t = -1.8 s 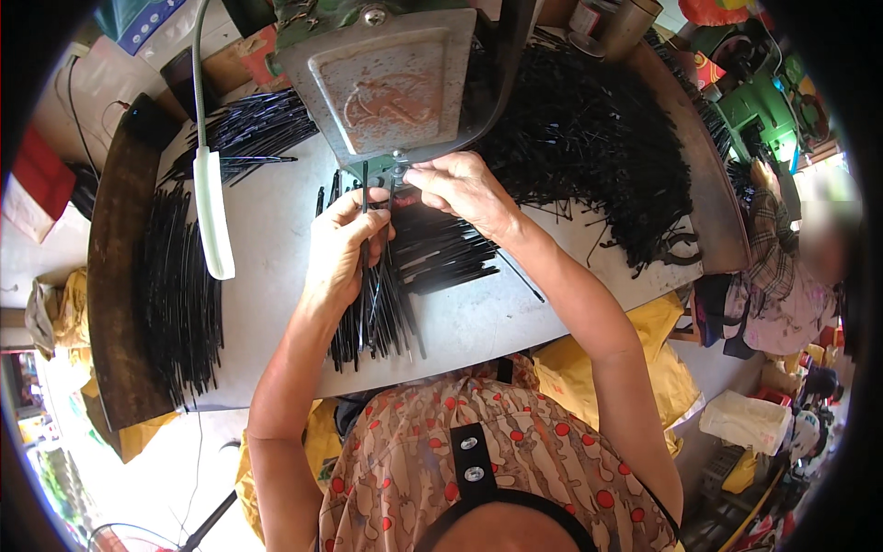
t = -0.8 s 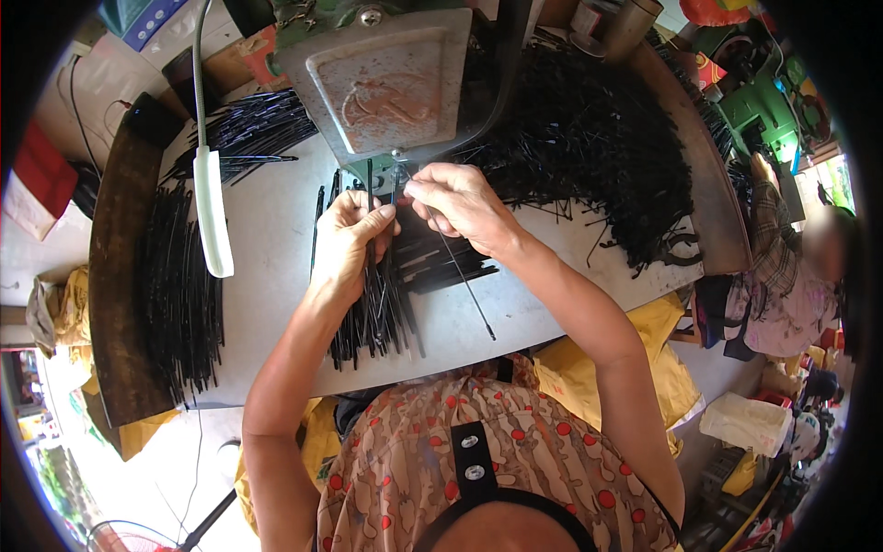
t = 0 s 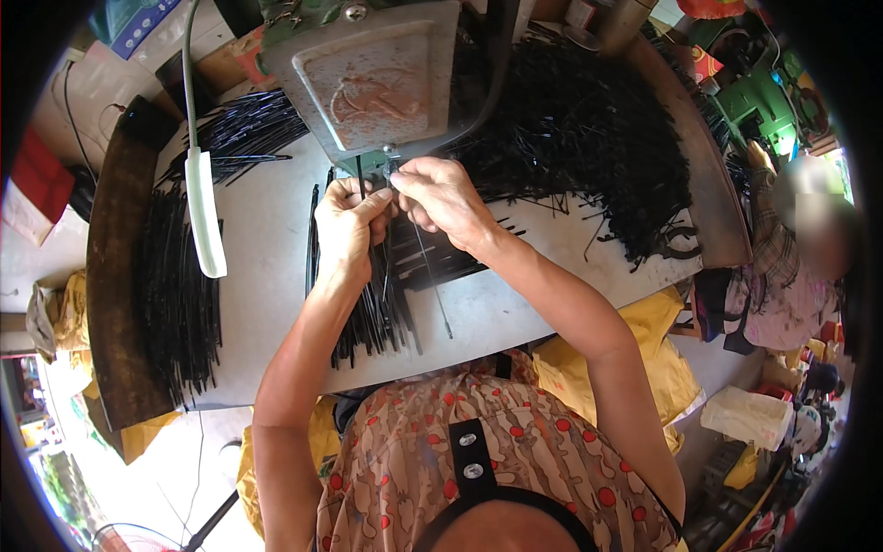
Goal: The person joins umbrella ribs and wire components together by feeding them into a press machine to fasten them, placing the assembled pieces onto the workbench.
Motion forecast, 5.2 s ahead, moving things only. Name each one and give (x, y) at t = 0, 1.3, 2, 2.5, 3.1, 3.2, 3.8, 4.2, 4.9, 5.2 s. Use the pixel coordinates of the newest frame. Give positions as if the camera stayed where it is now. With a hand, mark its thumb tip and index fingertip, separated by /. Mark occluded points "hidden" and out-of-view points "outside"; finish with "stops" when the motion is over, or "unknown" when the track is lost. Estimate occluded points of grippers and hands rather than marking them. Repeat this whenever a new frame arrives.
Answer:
black umbrella rib assembly: (378, 254) (234, 286) stops
thin black wire: (429, 268) (247, 285) stops
short black umbrella strut: hidden hidden (415, 202) (386, 200) (377, 178) (376, 177) (378, 174) (400, 186) hidden hidden
long black umbrella rib: hidden hidden hidden hidden hidden hidden hidden hidden (329, 250) (303, 225)
left hand: (388, 189)/(368, 189) (412, 228)/(413, 216) (402, 231)/(398, 223) (362, 223)/(371, 206) (370, 197)/(370, 183) (370, 197)/(370, 183) (366, 196)/(371, 177) (399, 184)/(403, 190) (331, 180)/(321, 185) (291, 150)/(291, 156)
right hand: (396, 176)/(396, 193) (508, 175)/(514, 177) (431, 194)/(428, 188) (418, 173)/(415, 178) (436, 146)/(428, 147) (435, 147)/(427, 148) (432, 146)/(424, 148) (436, 160)/(431, 162) (478, 208)/(486, 209) (473, 220)/(480, 217)

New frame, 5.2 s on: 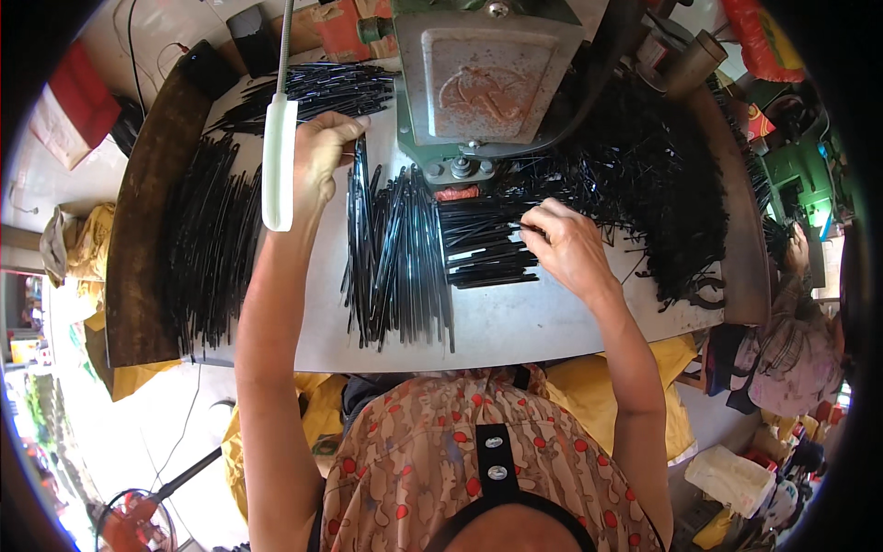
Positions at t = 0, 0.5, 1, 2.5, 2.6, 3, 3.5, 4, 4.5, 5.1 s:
long black umbrella rib: (359, 200) (344, 168) (435, 176) (454, 179) (443, 176) (446, 163) (443, 151) (446, 151) (445, 154) (449, 175)
short black umbrella strut: (524, 228) (533, 195) (498, 207) hidden hidden hidden hidden hidden hidden hidden
left hand: (361, 124)/(360, 130) (322, 96)/(323, 103) (433, 190)/(434, 171) (448, 230)/(444, 186) (471, 244)/(468, 219) (428, 159)/(441, 174) (426, 151)/(437, 164) (430, 155)/(441, 169) (429, 158)/(437, 168) (419, 164)/(427, 168)
right hand: (528, 231)/(535, 229) (514, 203)/(529, 210) (480, 168)/(485, 191) (502, 165)/(489, 171) (518, 153)/(504, 156) (518, 153)/(504, 157) (520, 153)/(508, 159) (517, 146)/(498, 154) (514, 151)/(499, 151) (661, 232)/(661, 220)

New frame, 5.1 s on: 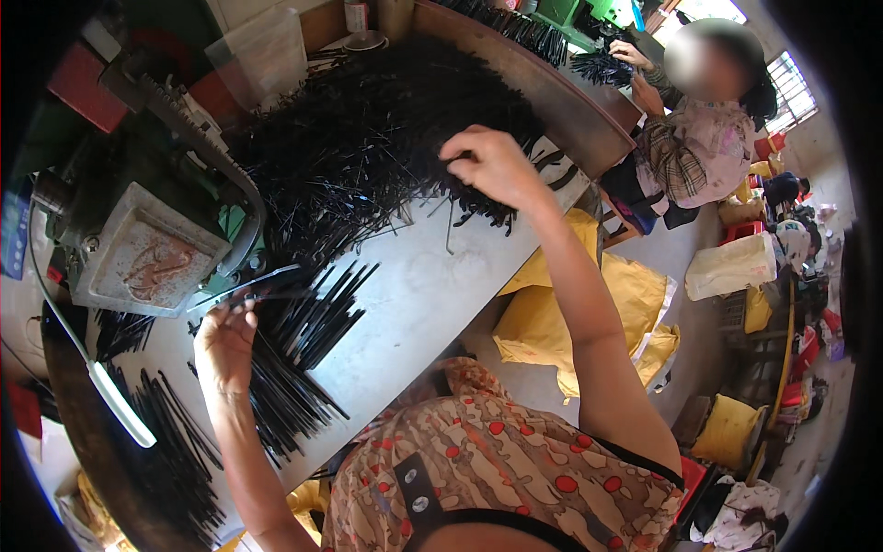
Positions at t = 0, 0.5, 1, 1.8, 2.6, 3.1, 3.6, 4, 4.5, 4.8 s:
long black umbrella rib: (246, 287) (273, 346) (262, 353) (262, 356) (265, 355) (266, 354) (266, 353) (264, 355) (268, 351) (270, 349)
thin black wire: hidden hidden hidden (346, 294) (352, 288) (349, 293) (348, 293) (344, 303) (322, 330) (316, 334)
left hand: (218, 300)/(228, 296) (232, 301)/(238, 301) (241, 312)/(242, 307) (245, 312)/(248, 316) (245, 311)/(248, 312) (245, 308)/(250, 311) (245, 308)/(249, 311) (245, 310)/(249, 312) (246, 297)/(240, 303) (245, 293)/(235, 297)
right hand: (450, 170)/(442, 160) (449, 155)/(441, 148) (440, 160)/(431, 150) (253, 271)/(260, 277) (251, 271)/(258, 282) (251, 271)/(256, 281) (251, 271)/(257, 282) (258, 276)/(264, 286) (250, 279)/(256, 291) (246, 281)/(252, 293)

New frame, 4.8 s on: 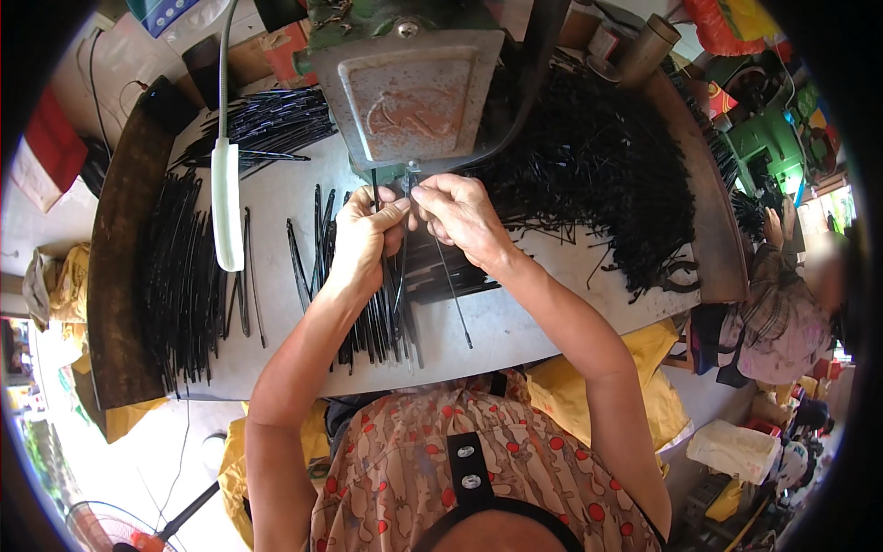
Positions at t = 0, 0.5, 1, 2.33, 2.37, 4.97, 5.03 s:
long black umbrella rib: (392, 262) (391, 268) (258, 315) hidden hidden (258, 315) (258, 315)
thin black wire: (448, 279) (417, 273) hidden hidden hidden hidden hidden
left hand: (404, 198)/(393, 195) (399, 202)/(390, 204) (265, 259)/(263, 259) (219, 277)/(200, 258) (215, 284)/(196, 267) unknown
right hand: (418, 190)/(413, 203) (699, 167)/(694, 121) (747, 175)/(754, 119) unknown

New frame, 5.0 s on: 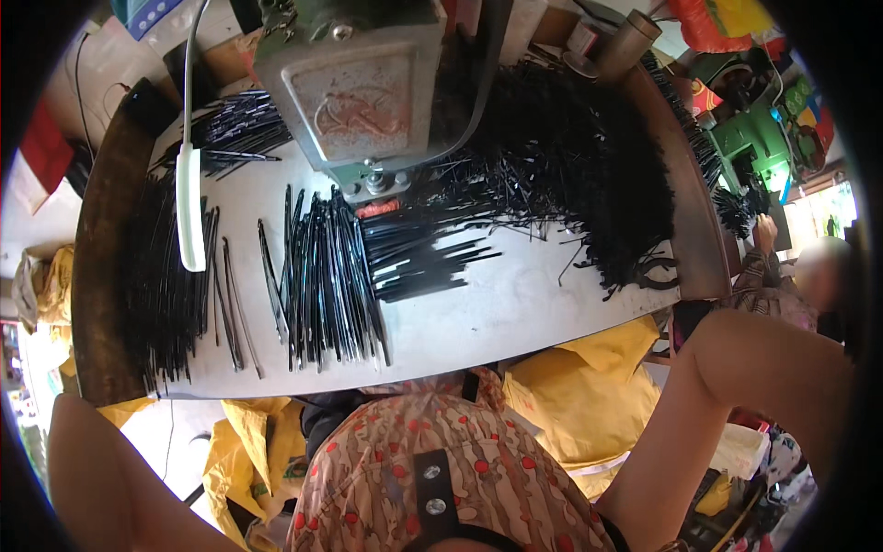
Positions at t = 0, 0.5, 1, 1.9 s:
right hand: (671, 177)/(678, 150) (680, 194)/(686, 174) (523, 234)/(517, 224) (477, 213)/(472, 208)

